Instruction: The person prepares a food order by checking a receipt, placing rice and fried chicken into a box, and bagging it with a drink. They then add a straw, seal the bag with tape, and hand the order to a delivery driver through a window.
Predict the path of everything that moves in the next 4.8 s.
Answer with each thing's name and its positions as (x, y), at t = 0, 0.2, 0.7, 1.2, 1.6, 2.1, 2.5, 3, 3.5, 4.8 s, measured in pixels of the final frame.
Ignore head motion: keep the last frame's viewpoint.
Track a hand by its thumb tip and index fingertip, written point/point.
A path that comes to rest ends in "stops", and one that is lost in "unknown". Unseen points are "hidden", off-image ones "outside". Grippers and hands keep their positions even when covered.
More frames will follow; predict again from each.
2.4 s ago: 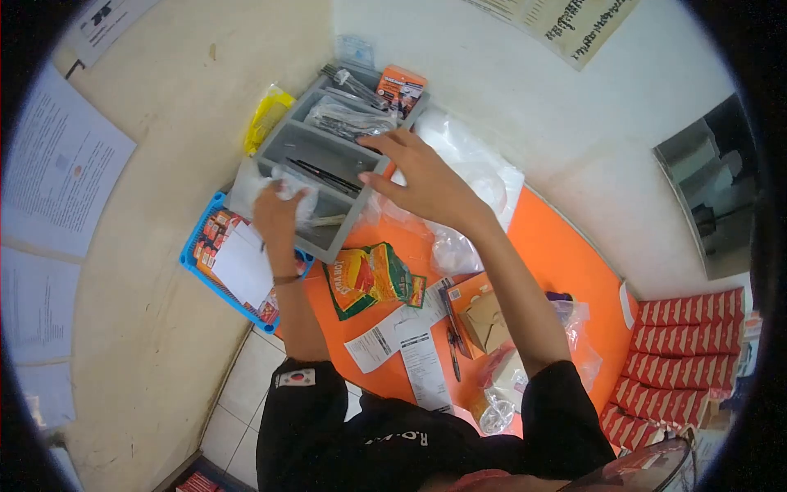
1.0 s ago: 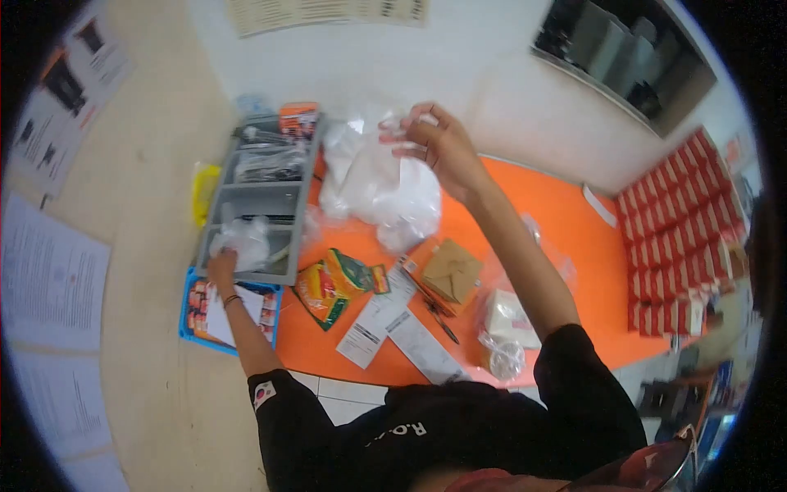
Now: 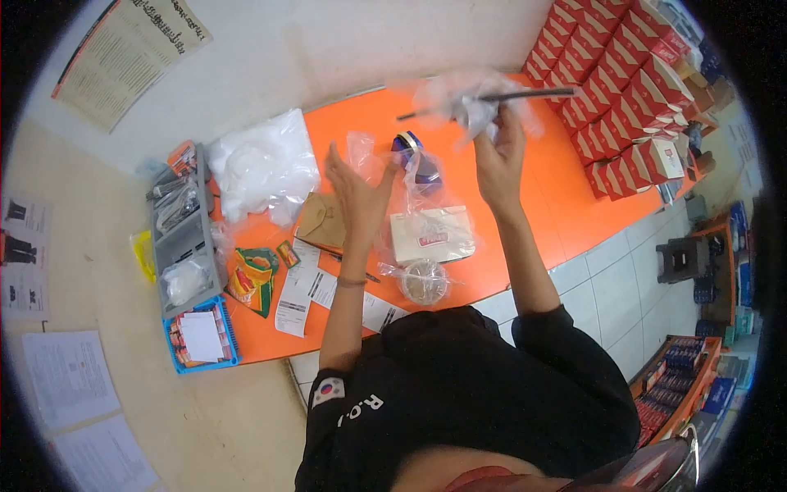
long printed receipt: (357, 303) (357, 303) (357, 303) (357, 303) (357, 303) (357, 303) (357, 303) (357, 303) (358, 302) (330, 237)
black straw with clear plastic glove: (482, 105) (409, 128) hidden hidden hidden hidden hidden hidden hidden hidden
left hand: (384, 158)/(338, 140) (375, 165)/(344, 145) (357, 200)/(313, 172) (380, 222)/(348, 183) (389, 214)/(363, 176) (390, 216)/(378, 185) (380, 220)/(365, 188) (378, 223)/(370, 197) (365, 313)/(345, 302) (309, 306)/(295, 291)
right hand: (456, 133)/(453, 104) (423, 145)/(410, 121) (442, 208)/(429, 196) (420, 194)/(418, 191) (427, 197)/(422, 187) (429, 204)/(411, 183) (449, 207)/(421, 190) (427, 203)/(415, 200) (414, 234)/(400, 227) (343, 257)/(348, 204)

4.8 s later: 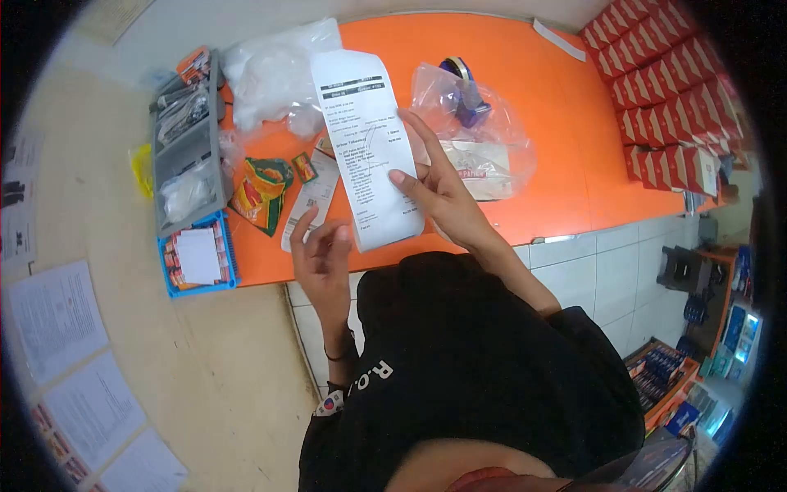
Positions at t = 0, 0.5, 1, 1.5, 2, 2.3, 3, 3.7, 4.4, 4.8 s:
clear plastic bag with food box: (477, 154) (477, 154) (477, 154) (495, 161) (509, 143) (490, 144) (508, 145) (548, 145) (580, 154) (564, 160)
long printed receipt: (366, 150) (321, 165) (556, 134) (464, 175) (510, 138) (495, 126) (507, 134) hidden hidden hidden
left hand: (339, 229)/(322, 208) (326, 195)/(339, 177) (462, 141)/(396, 84) (484, 92)/(433, 68) (508, 124)/(496, 109) (496, 133)/(475, 124) (509, 142)/(487, 124) (503, 125)/(490, 104) (589, 107)/(553, 78) (580, 137)/(553, 109)
right hand: (392, 173)/(406, 113) (365, 204)/(384, 138) (540, 127)/(539, 108) (475, 143)/(470, 142) (498, 134)/(489, 115) (522, 144)/(508, 129) (533, 133)/(513, 109) (600, 112)/(596, 95) (575, 136)/(563, 95) (541, 131)/(536, 83)

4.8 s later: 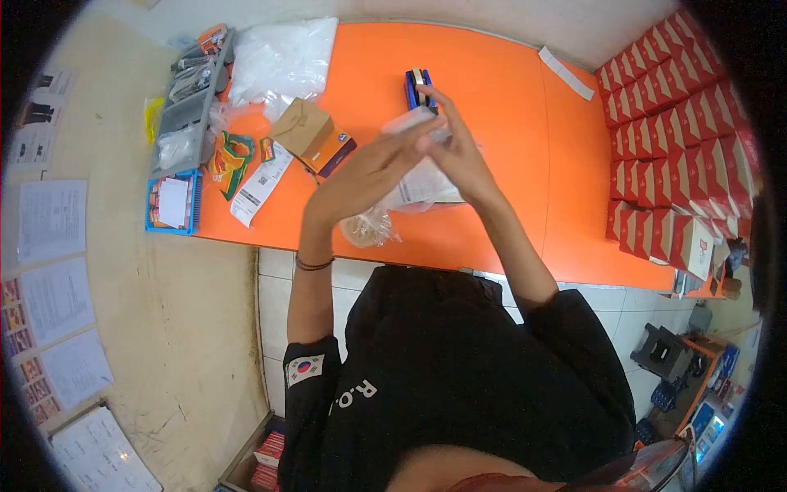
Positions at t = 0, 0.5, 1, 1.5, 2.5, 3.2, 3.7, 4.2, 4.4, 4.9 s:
clear plastic bag with food box: (424, 175) (429, 174) (427, 173) (427, 174) (469, 178) (465, 173) (459, 167) (459, 171) (459, 172) (452, 168)
left hand: (424, 146)/(427, 118) (337, 193)/(337, 195) (332, 198)/(330, 198) (334, 198)/(325, 196) (472, 179)/(460, 121) (483, 174)/(488, 132) (456, 200)/(437, 133) (459, 194)/(455, 132) (459, 194)/(454, 131) (452, 186)/(444, 153)
right hand: (414, 142)/(421, 91) (409, 222)/(400, 194) (394, 224)/(392, 203) (391, 233)/(392, 207) (405, 137)/(402, 110) (441, 174)/(455, 139) (446, 144)/(447, 138) (438, 146)/(447, 134) (438, 145)/(449, 131) (417, 168)/(423, 147)

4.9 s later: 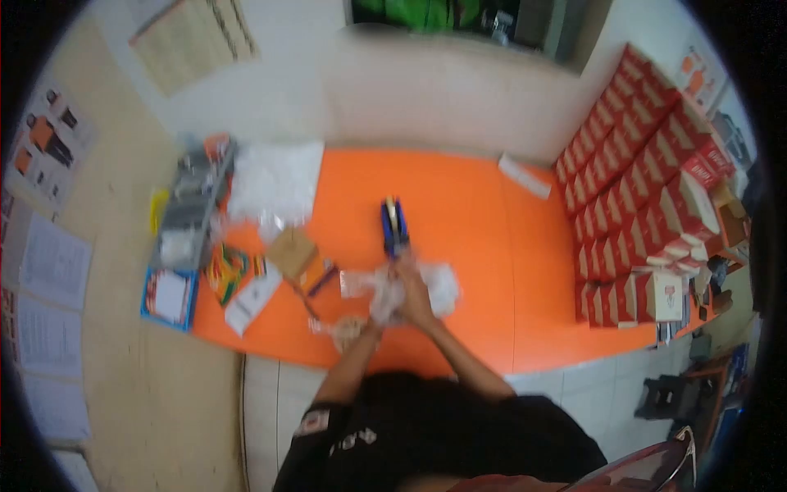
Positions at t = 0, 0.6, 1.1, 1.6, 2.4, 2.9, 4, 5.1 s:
clear plastic bag with food box: (421, 289) (427, 295) (421, 294) (431, 295) (426, 299) (433, 297) (427, 292) (466, 280)
long printed receipt: hidden hidden (426, 303) (420, 313) (427, 307) (428, 307) (427, 304) (475, 281)
left hand: (423, 303)/(415, 274) (438, 279)/(432, 250) (376, 250)/(384, 257) (430, 268)/(436, 248) (419, 274)/(411, 271) (410, 261)/(416, 267) (421, 272)/(410, 235) (449, 283)/(433, 262)
right hand: (390, 292)/(393, 274) (440, 273)/(435, 260) (466, 248)/(457, 251) (413, 272)/(416, 263) (436, 248)/(438, 230) (432, 279)/(421, 267) (435, 280)/(437, 246) (393, 315)/(391, 285)

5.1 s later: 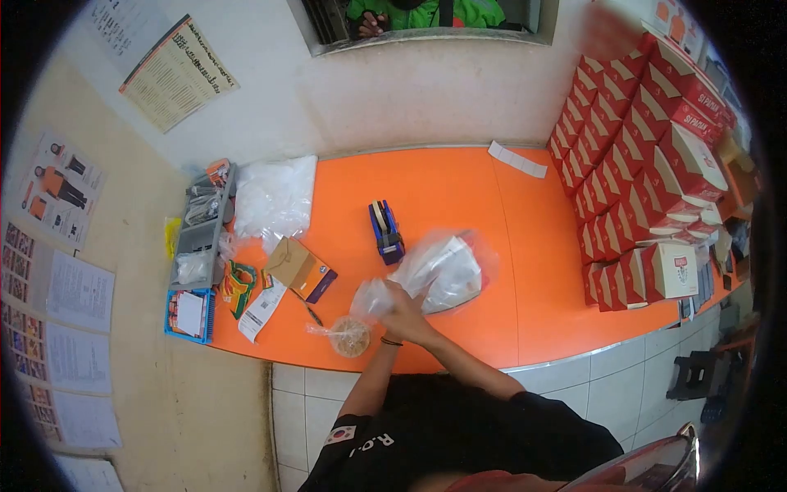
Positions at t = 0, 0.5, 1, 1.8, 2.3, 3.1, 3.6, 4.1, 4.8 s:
clear plastic bag with food box: (443, 273) (423, 285) (292, 347) (208, 388) (219, 317) (227, 319) (221, 315) stops
long printed receipt: (453, 273) (436, 275) (317, 332) hidden hidden (224, 341) (219, 336) (221, 325) (216, 327)
thin white cable tie: hidden hidden hidden hidden hidden hidden (203, 268) (204, 287) (209, 320)
left hand: (430, 278)/(413, 258) (393, 312)/(399, 291) (271, 387)/(281, 379) (189, 365)/(186, 354) (190, 303)/(188, 294) (225, 322)/(226, 319) (221, 315)/(221, 310) (215, 323)/(215, 312) (211, 312)/(217, 313)
right hand: (366, 312)/(363, 284) (386, 326)/(371, 301) (363, 328)/(364, 295) (225, 363)/(215, 362) (233, 321)/(233, 319) (200, 267)/(203, 266) (205, 262)/(207, 262) (224, 311)/(220, 303) (215, 326)/(207, 316)

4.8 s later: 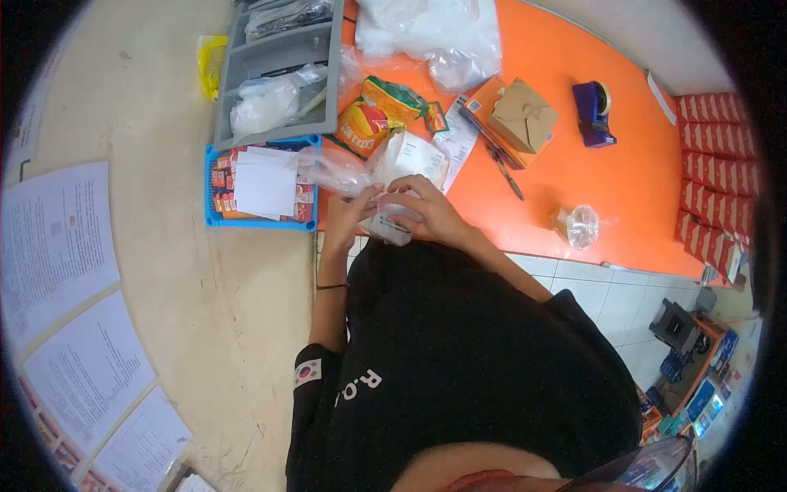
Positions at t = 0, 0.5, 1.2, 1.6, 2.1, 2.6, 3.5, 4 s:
clear plastic bag with food box: (401, 182) (393, 182) (395, 184) (396, 184) (397, 181) (390, 186) (381, 187) (387, 190)
long printed receipt: (396, 212) (391, 221) (393, 217) (395, 214) (398, 215) (396, 191) (382, 219) (384, 223)
thin white cable tie: (384, 200) (375, 201) (383, 191) (382, 182) (396, 188) (386, 191) (368, 197) (375, 198)
left hand: (378, 183)/(376, 182) (370, 186)/(374, 184) (374, 185)/(375, 181) (375, 191)/(376, 189) (379, 185)/(375, 187) (363, 187)/(360, 193) (367, 198)/(363, 195) (372, 196)/(368, 197)
right hand: (397, 209)/(385, 194) (390, 208)/(380, 201) (388, 187)/(383, 157) (381, 182)/(373, 171) (393, 182)/(396, 179) (469, 133)/(470, 130) (371, 197)/(372, 192) (379, 197)/(380, 199)

